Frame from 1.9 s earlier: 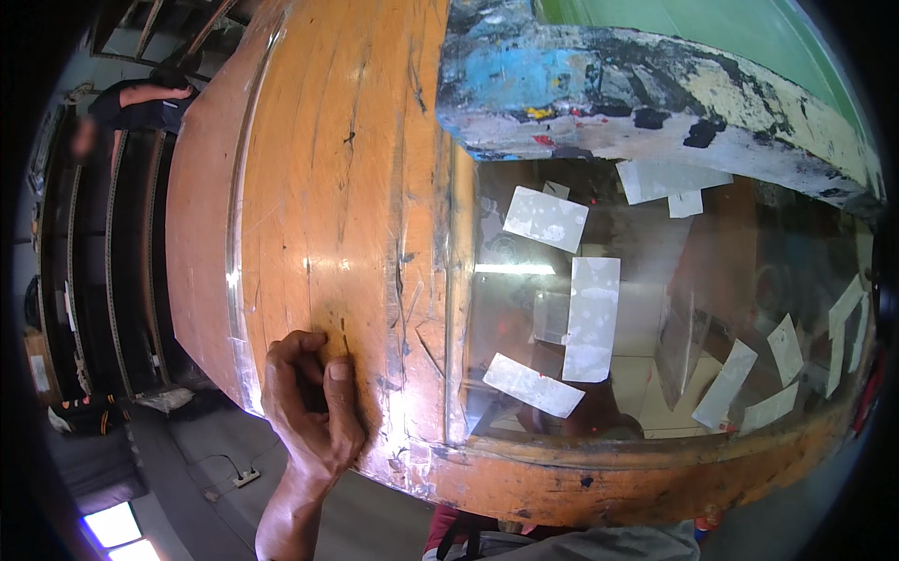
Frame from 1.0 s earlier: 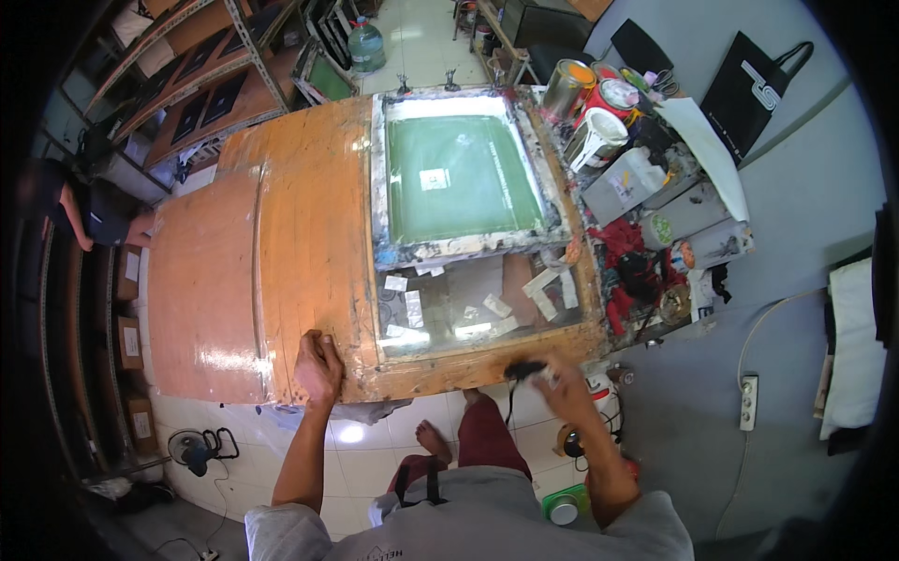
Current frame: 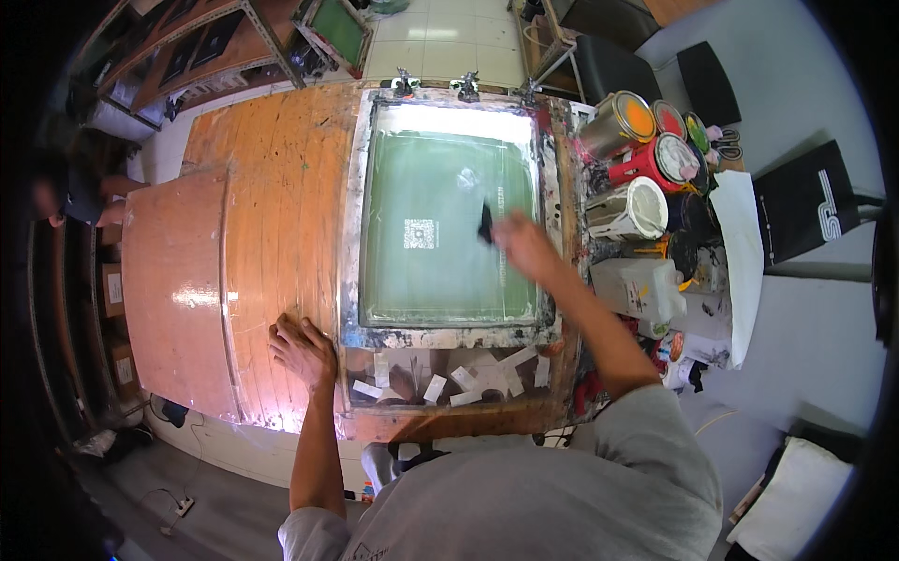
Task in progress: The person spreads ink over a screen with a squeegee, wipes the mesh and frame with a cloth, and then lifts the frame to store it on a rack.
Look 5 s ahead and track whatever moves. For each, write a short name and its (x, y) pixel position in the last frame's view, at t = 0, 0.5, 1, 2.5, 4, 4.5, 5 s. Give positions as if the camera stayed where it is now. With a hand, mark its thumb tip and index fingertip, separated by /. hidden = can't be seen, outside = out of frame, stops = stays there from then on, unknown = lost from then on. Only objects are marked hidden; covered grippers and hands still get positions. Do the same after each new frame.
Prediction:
small black cloth: (486, 224) (435, 222) (437, 193) (381, 236) (422, 307) (515, 273) (488, 229)
right hand: (511, 243)/(498, 239) (468, 217)/(450, 210) (455, 215)/(435, 211) (393, 237)/(383, 235) (450, 301)/(441, 307) (520, 269)/(517, 268) (508, 223)/(496, 222)

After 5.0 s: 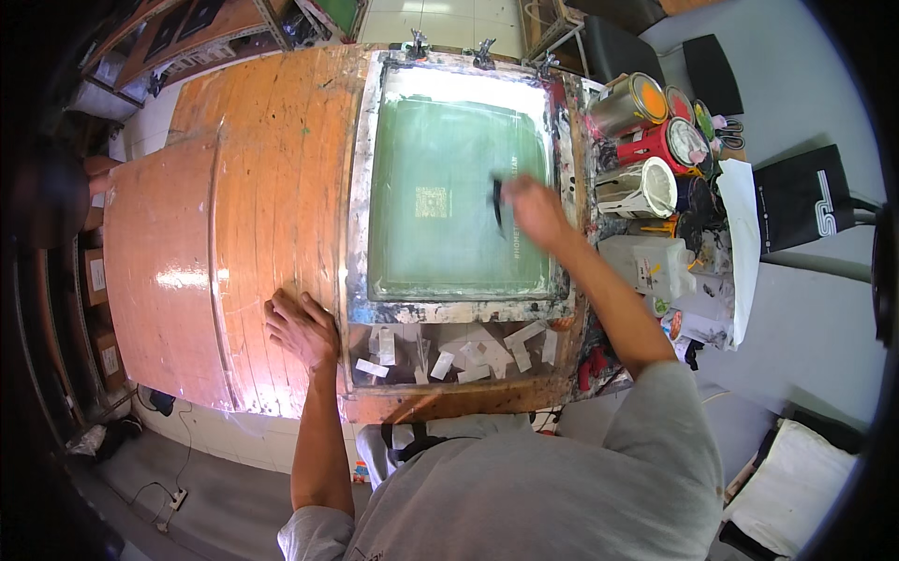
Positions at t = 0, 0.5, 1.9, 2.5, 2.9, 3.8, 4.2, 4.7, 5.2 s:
small black cloth: (497, 199) (505, 207) (444, 281) (395, 285) (518, 263) (434, 239) (488, 281) (488, 281) (603, 301)
small whitish crumpled rag: hidden hidden hidden hidden hidden hidden (634, 338) (607, 375) hidden
left hand: (304, 296)/(278, 292) (304, 295)/(278, 292) (306, 291)/(280, 288) (306, 293)/(280, 288) (302, 291)/(276, 288) (300, 292)/(274, 289) (295, 288)/(272, 283) (299, 290)/(275, 283) (334, 160)/(332, 135)
right hand: (518, 194)/(506, 193) (529, 207)/(523, 207) (450, 280)/(438, 279) (400, 283)/(391, 284) (531, 266)/(518, 263) (450, 238)/(438, 238) (634, 345)/(641, 332) (563, 305)/(568, 291) (602, 311)/(603, 294)

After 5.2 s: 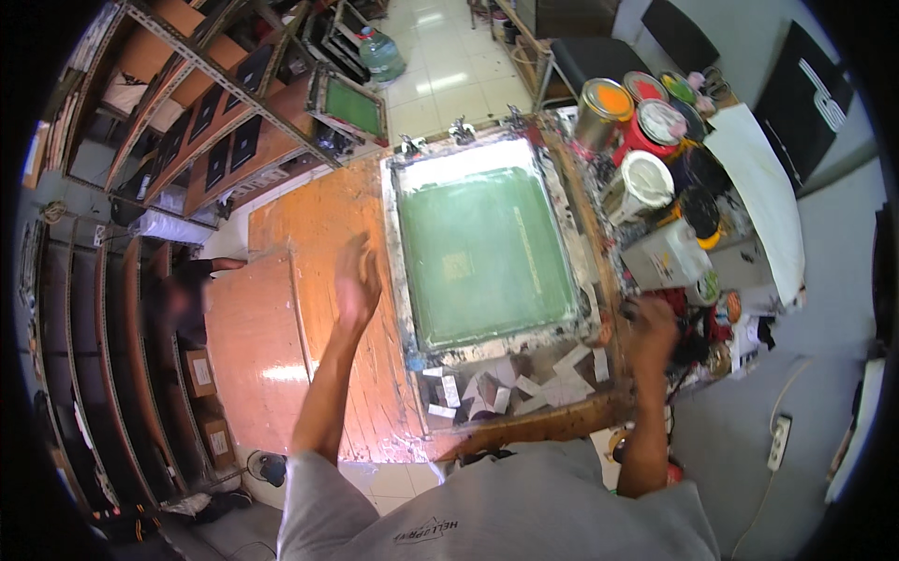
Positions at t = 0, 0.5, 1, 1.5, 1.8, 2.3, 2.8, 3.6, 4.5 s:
left hand: (373, 254)/(367, 236) (399, 155)/(403, 147) (392, 147)/(401, 147) (539, 279)/(557, 268) (467, 136)/(465, 117) (462, 131)/(457, 131) (433, 142)/(427, 136) (507, 122)/(514, 110) (558, 189)/(572, 186)
right hand: (638, 318)/(633, 302) (598, 309)/(604, 278) (582, 295)/(597, 262) (587, 296)/(607, 263) (580, 297)/(599, 265) (575, 299)/(592, 263) stops

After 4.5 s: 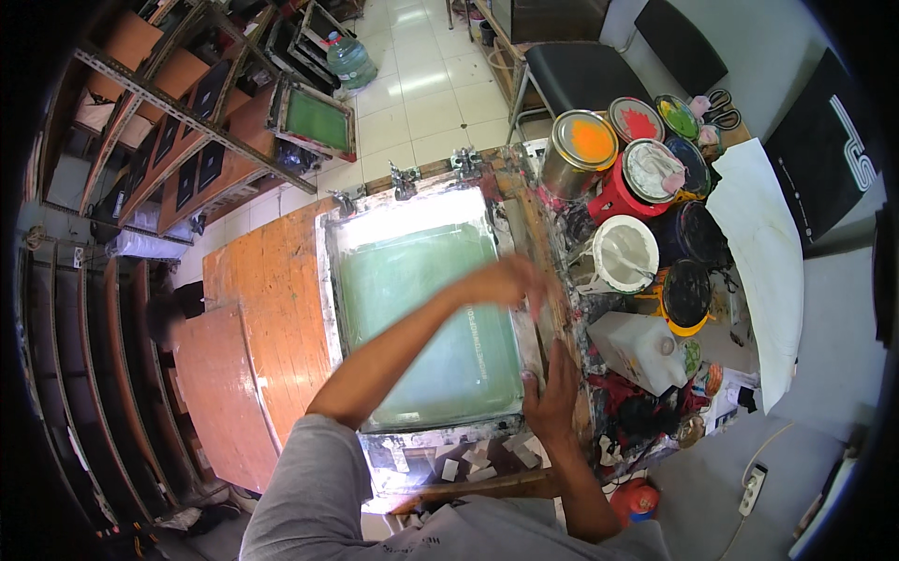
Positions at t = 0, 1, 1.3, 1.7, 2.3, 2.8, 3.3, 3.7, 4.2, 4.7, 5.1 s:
green mesh printing screen frame: (426, 311) (426, 311) (426, 311) (426, 311) (426, 311) (426, 311) (426, 311) (426, 311) (426, 311) (422, 320) (414, 329)
left hand: (515, 254)/(533, 248) (490, 232)/(491, 210) (506, 233)/(507, 223) (482, 168)/(457, 154) (440, 187)/(427, 160) (397, 191)/(394, 175) (378, 182)/(366, 172) (346, 201)/(312, 206) (354, 209)/(317, 196) (310, 227)/(294, 220) (267, 385)/(273, 376)
right hand: (528, 374)/(555, 340) (530, 376)/(555, 340) (531, 375)/(555, 339) (529, 376)/(551, 339) (524, 369)/(549, 332) (524, 364)/(546, 327) (524, 362)/(546, 326) (530, 361)/(551, 325) (530, 362)/(551, 327) (524, 362)/(545, 325) (499, 375)/(534, 338)

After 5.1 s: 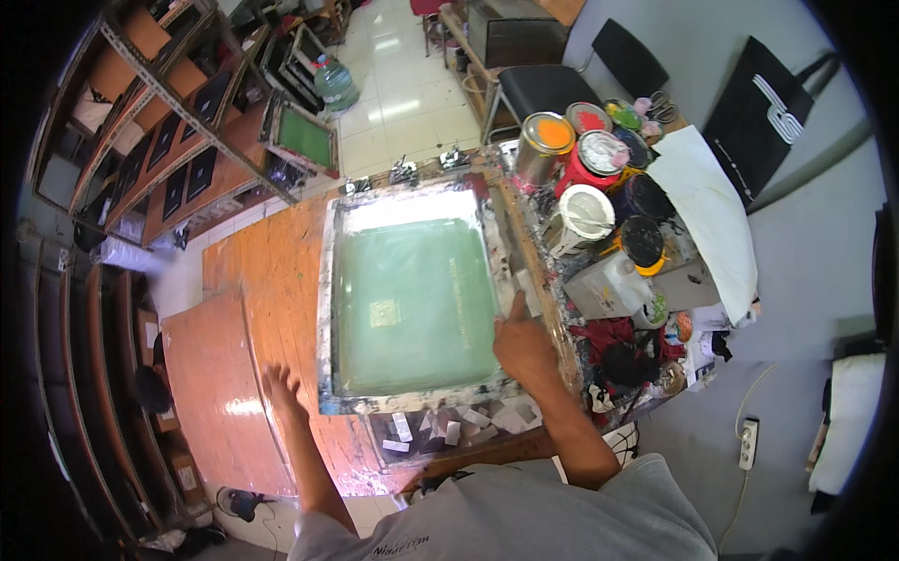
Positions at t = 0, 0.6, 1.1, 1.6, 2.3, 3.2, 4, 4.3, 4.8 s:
green mesh printing screen frame: (416, 295) (382, 307) (378, 310) (385, 318) (387, 322) (370, 316) (362, 317) (360, 320) (347, 282)
large white paper sheet: (709, 210) (709, 210) (708, 206) (705, 206) (716, 192) (713, 212) stops
small white ink scraper: hidden hidden hidden hidden hidden (660, 217) (666, 293) (476, 308) (495, 312)
translucent plastic jerrycan: (608, 288) (608, 288) (608, 288) (608, 288) (608, 288) (608, 288) (630, 305) (637, 304) (637, 304)
left hand: (271, 362)/(274, 359) (347, 410)/(363, 400) (353, 411)/(363, 402) (359, 416)/(367, 408) (356, 423)/(367, 416) (332, 412)/(335, 408) (310, 407)/(326, 401) (306, 406)/(325, 401) (259, 390)/(273, 376)
right hand: (494, 327)/(520, 293) (571, 281)/(585, 251) (700, 189)/(709, 180) (693, 159)/(689, 141) (684, 180)/(679, 167) (657, 230)/(663, 196) (638, 294)/(661, 286) (456, 308)/(460, 307) (464, 309)/(470, 312)

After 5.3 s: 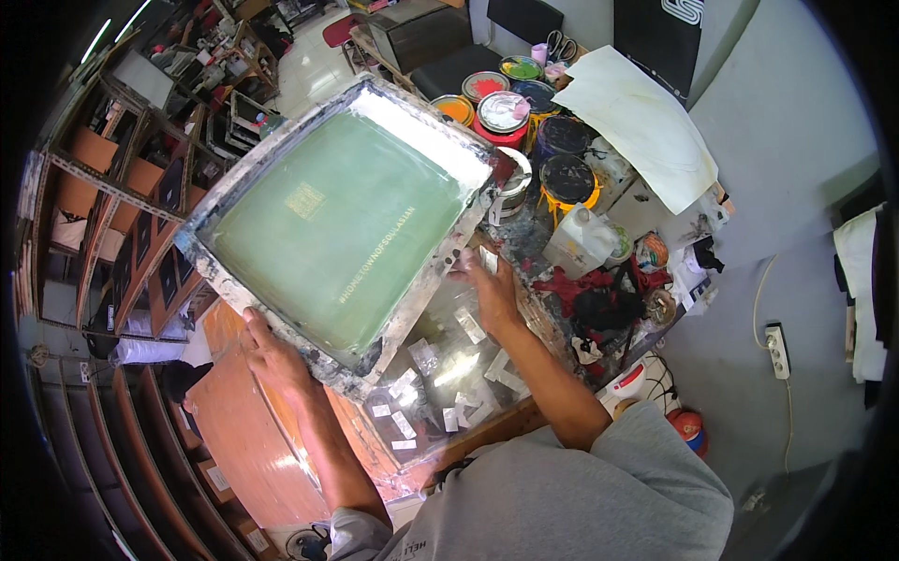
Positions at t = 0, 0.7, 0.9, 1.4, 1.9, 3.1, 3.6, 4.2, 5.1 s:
green mesh printing screen frame: (341, 224) (334, 146) (334, 139) (350, 124) (343, 121) (339, 128) stops
small white ink scraper: (489, 259) (499, 215) (498, 227) (500, 293) (528, 99) (476, 25) (478, 88) (486, 29) (484, 93)
left hand: (246, 312)/(271, 312) (196, 229)/(215, 217) (185, 213)/(205, 204) (195, 202)/(198, 174) (195, 210)/(202, 185) (195, 223)/(201, 198) (195, 226)/(201, 200) (197, 226)/(204, 204) (200, 223)/(208, 203)
right hand: (467, 252)/(468, 241) (483, 216)/(524, 207) (479, 223)/(520, 213) (489, 289)/(503, 264) (515, 109)/(515, 105) (493, 28)/(485, 21) (497, 88)/(486, 85) (492, 36)/(489, 27) (500, 104)/(491, 99)

